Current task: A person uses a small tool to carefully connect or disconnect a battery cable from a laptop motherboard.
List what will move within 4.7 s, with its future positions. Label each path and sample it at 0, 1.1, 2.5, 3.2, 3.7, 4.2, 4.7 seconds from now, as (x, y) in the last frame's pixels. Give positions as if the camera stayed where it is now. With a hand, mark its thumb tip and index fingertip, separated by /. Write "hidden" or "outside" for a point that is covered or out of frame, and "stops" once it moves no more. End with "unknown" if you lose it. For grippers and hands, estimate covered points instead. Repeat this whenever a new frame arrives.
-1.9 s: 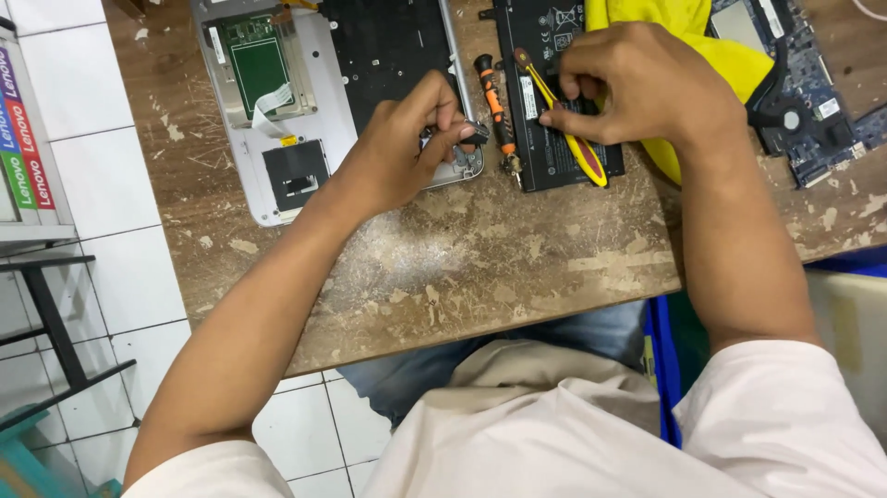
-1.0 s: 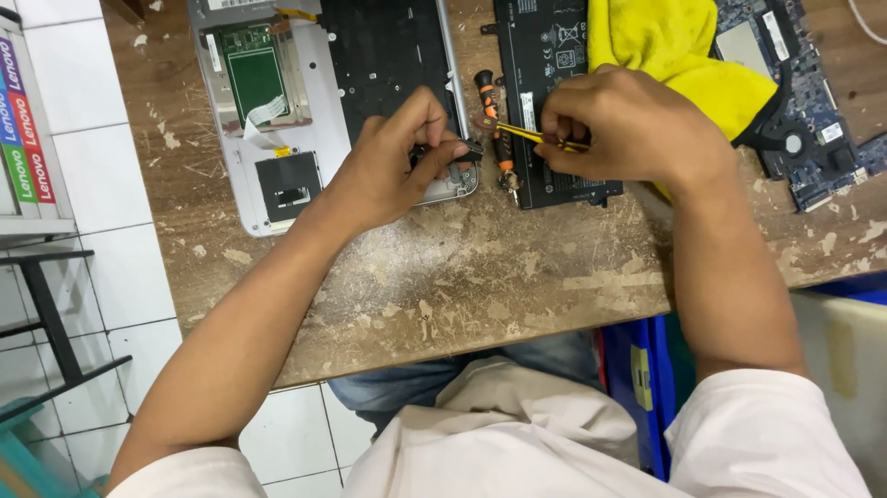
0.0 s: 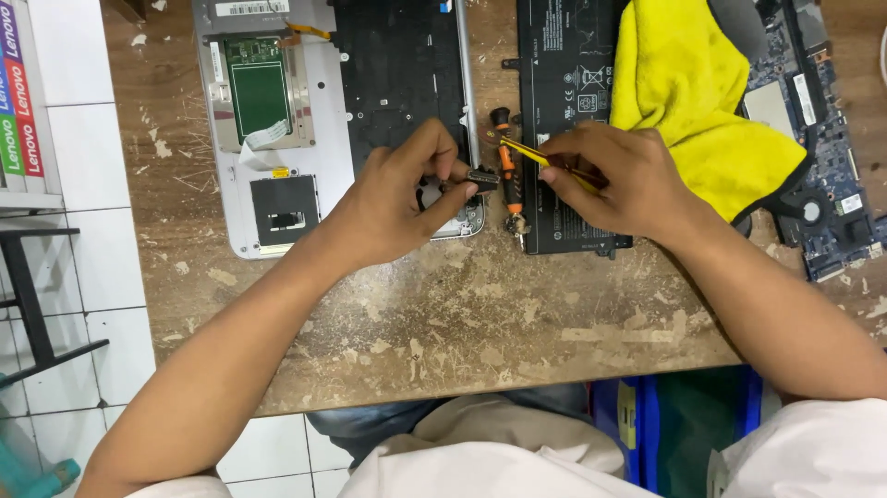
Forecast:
yellow and red toothbrush: (546, 162) (553, 169) (573, 166) (579, 173) (571, 173) stops
black cable with connector: (481, 177) (489, 158) (508, 163) (514, 166) (509, 160) (508, 165) (523, 172)
left hand: (470, 190)/(439, 178) (499, 163)/(484, 150) (506, 163)/(474, 144) (508, 170)/(476, 154) (505, 166)/(477, 145) (502, 167)/(481, 150) (503, 176)/(485, 154)
right hand: (541, 173)/(544, 154) (546, 174)/(549, 162) (560, 174)/(589, 178) (561, 182)/(577, 180) (555, 177)/(557, 171) (559, 181)/(571, 185) (553, 177)/(565, 176)

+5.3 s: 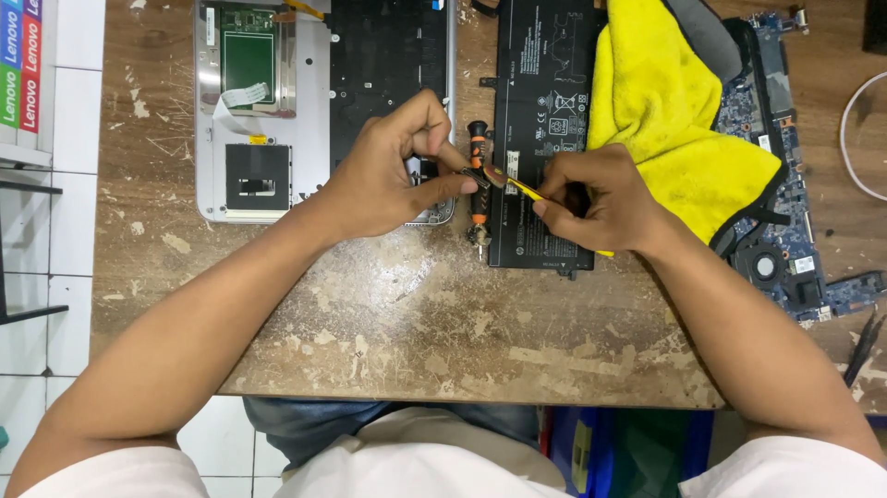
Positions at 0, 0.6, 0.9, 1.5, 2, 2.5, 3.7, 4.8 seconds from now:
yellow and red toothbrush: (549, 208) (532, 209) (525, 195) (537, 213) (536, 190) (536, 207) (535, 214) (533, 218)
right hand: (531, 202)/(551, 209) (522, 204)/(526, 212) (516, 190)/(511, 192) (523, 207)/(534, 217) (524, 183)/(523, 190) (520, 201)/(528, 209) (524, 208)/(527, 215) (517, 209)/(525, 219)

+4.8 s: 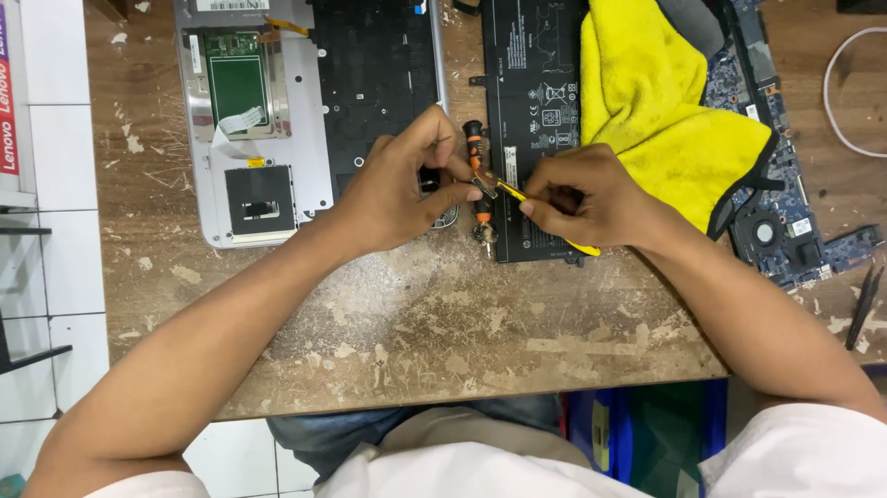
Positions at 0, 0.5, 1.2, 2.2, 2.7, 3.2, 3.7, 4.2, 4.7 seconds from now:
yellow and red toothbrush: (538, 209) (539, 189) (550, 200) (557, 204) (540, 207) (549, 202) (556, 206) (555, 207) (541, 208)
right hand: (522, 201)/(530, 210) (524, 183)/(528, 188) (531, 193)/(544, 200) (536, 193)/(551, 205) (525, 199)/(531, 210) (530, 191)/(535, 199) (532, 197)/(547, 208) (535, 200)/(548, 211) (526, 200)/(529, 208)

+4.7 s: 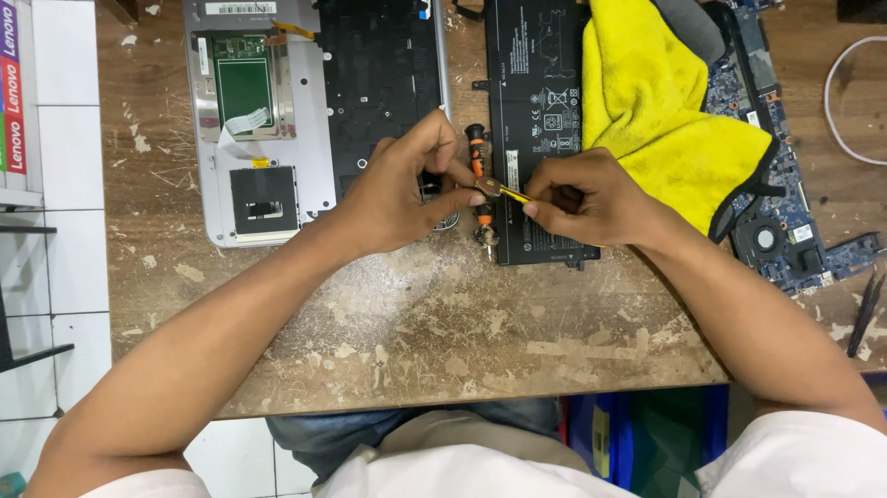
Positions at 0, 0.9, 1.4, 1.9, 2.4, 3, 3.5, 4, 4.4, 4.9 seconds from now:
yellow and red toothbrush: (542, 212) (542, 211) (558, 203) (542, 201) (551, 209) (560, 204) (541, 207) (547, 212) (562, 203) (534, 205)
right hand: (527, 203)/(530, 211) (526, 203)/(527, 212) (537, 193)/(542, 203) (527, 193)/(526, 200) (531, 204)/(537, 213) (537, 191)/(544, 200) (525, 195)/(525, 202) (524, 206)/(537, 214) (534, 190)/(547, 202) (519, 200)/(519, 200)

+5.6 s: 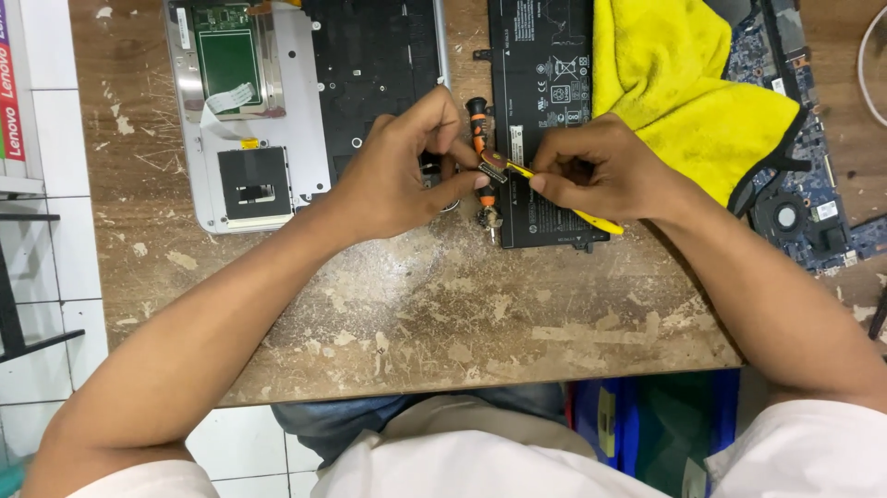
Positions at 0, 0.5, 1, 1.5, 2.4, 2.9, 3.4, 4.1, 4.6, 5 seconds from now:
yellow and red toothbrush: (553, 190) (566, 173) (557, 187) (552, 172) (558, 189) (539, 178) (563, 186) (539, 183) (562, 185) (557, 191)
right hand: (531, 183)/(543, 190) (541, 159)/(558, 171) (534, 177)/(548, 189) (533, 162)/(540, 174) (530, 188)/(547, 191) (514, 177)/(521, 176) (537, 181)/(552, 187) (516, 181)/(520, 179) (538, 172)/(556, 180) (531, 185)/(549, 192)

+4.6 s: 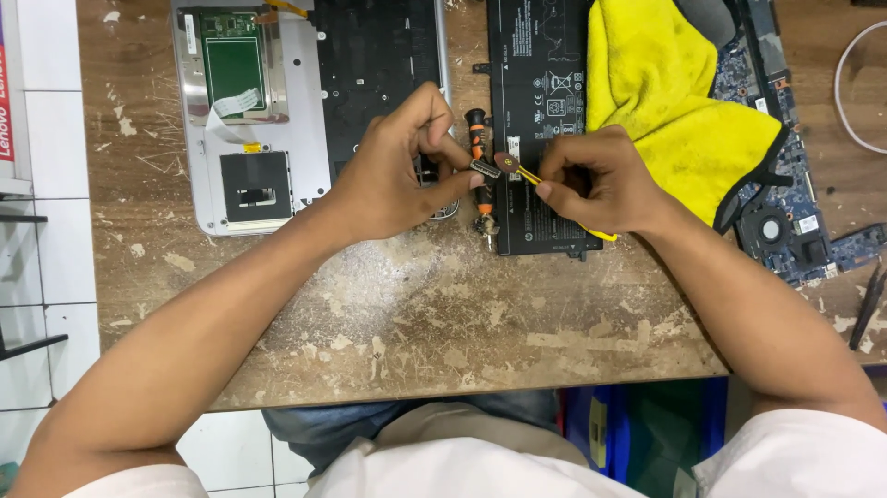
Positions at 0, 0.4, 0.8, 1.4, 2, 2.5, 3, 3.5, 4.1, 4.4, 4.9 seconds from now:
yellow and red toothbrush: (557, 195) (553, 201) (544, 199) (537, 194) (535, 202) (541, 199) (549, 201) (566, 202) stops
left hand: (479, 179)/(433, 149) (480, 180)/(431, 150) (478, 186)/(436, 154) (482, 187)/(439, 155) (476, 183)/(436, 154) (478, 181)/(433, 149) (474, 177)/(429, 144) (479, 180)/(430, 147) (483, 183)/(439, 163) (483, 181)/(431, 163) (480, 177)/(423, 163)
right hand: (535, 182)/(552, 190) (527, 195)/(545, 202) (519, 200)/(528, 202) (511, 195)/(517, 193) (511, 203)/(520, 201) (515, 198)/(531, 204) (521, 200)/(544, 206) (538, 192)/(571, 201) stops

